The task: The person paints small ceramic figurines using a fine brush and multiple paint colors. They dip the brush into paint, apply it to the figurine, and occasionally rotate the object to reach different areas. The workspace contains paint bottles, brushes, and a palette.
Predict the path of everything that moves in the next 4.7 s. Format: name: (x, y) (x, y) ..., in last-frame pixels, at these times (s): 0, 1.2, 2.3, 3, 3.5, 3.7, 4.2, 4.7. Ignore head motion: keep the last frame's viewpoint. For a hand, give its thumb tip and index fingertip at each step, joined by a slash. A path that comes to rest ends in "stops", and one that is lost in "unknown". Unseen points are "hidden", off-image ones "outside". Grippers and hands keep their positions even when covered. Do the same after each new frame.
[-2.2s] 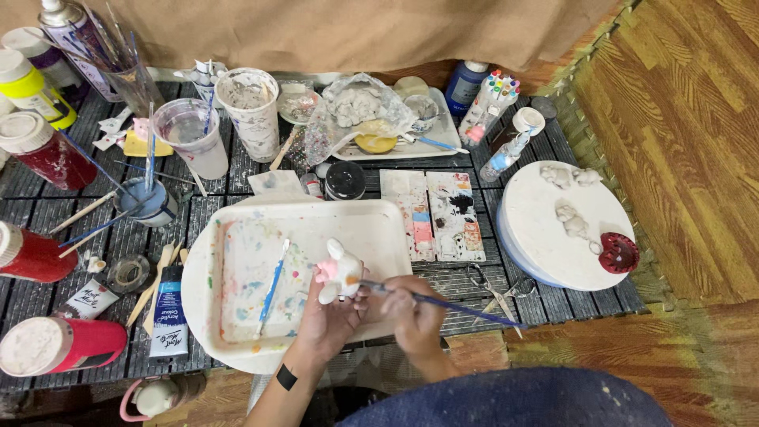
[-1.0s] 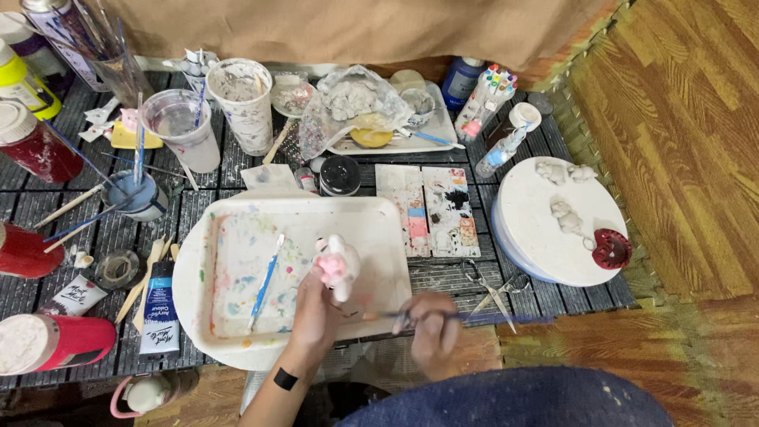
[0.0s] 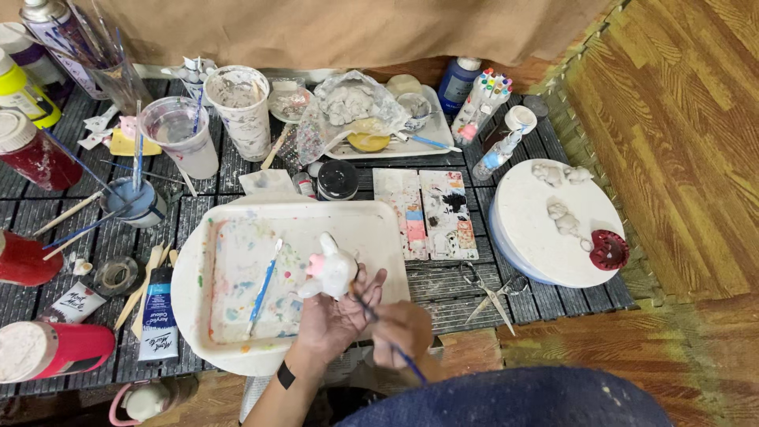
white and pink cow figurine: (331, 269) (316, 289) (330, 291) (336, 290) (344, 284) (327, 277) (314, 267) (333, 243)
dark blue paintbrush: (389, 337) (411, 326) (435, 318) (410, 327) (445, 321) (467, 307) (434, 324) (409, 302)
left hand: (318, 266)/(352, 266) (323, 275)/(357, 269) (310, 269)/(356, 271) (315, 275)/(349, 268) (336, 279)/(344, 265) (334, 288)/(317, 255) (329, 278)/(300, 250) (311, 237)/(331, 232)
right hand: (376, 330)/(377, 330) (387, 312)/(381, 309) (390, 296)/(384, 292) (393, 314)/(388, 312) (430, 308)/(416, 302) (456, 296)/(449, 287) (420, 298)/(410, 294) (366, 288)/(392, 270)

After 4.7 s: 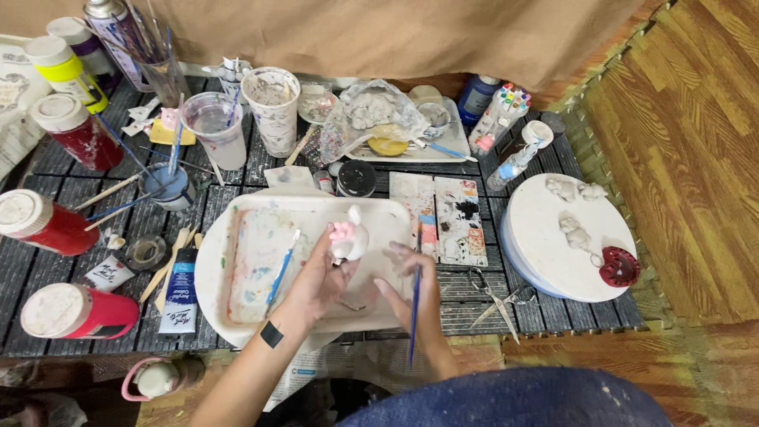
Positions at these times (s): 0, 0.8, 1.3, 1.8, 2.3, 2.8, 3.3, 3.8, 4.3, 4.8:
white and pink cow figurine: (347, 238) (375, 247) (353, 245) (325, 233) (253, 224) (259, 216) (271, 218) (276, 219) stops
dark blue paintbrush: (416, 299) (413, 271) (392, 250) (370, 239) (384, 252) (394, 249) (393, 252) (393, 270) (410, 262) (419, 229)
left hand: (327, 230)/(347, 228) (350, 266)/(365, 263) (340, 277)/(348, 229) (319, 263)/(311, 224) (263, 254)/(244, 218) (266, 243)/(244, 210) (282, 242)/(256, 204) (282, 241)/(259, 205) (256, 296)/(233, 276) (194, 358)/(205, 345)
right hand: (377, 282)/(403, 267) (371, 272)/(401, 245) (355, 270)/(377, 235) (330, 261)/(348, 220) (354, 253)/(371, 234) (369, 240)/(382, 230) (369, 242)/(380, 229) (370, 258)/(377, 244) (390, 240)/(382, 231) (399, 217)/(396, 222)

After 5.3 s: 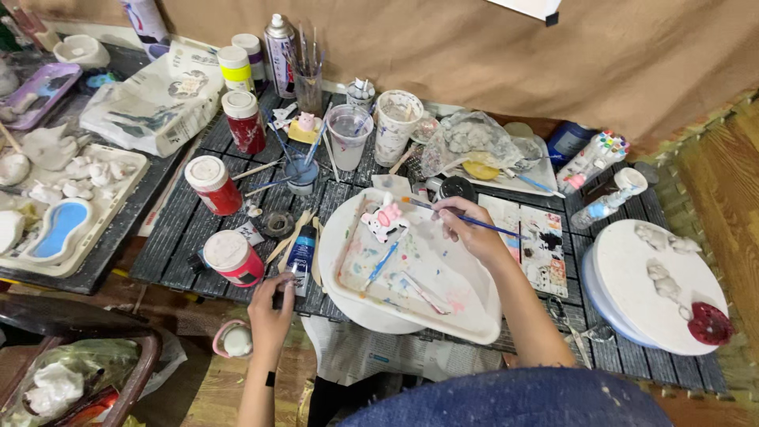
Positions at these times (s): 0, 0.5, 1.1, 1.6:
dark blue paintbrush: (465, 218) (346, 135) (316, 128) hidden
right hand: (442, 213)/(435, 211) (328, 145)/(335, 142) (307, 135)/(322, 127) (317, 124)/(333, 106)

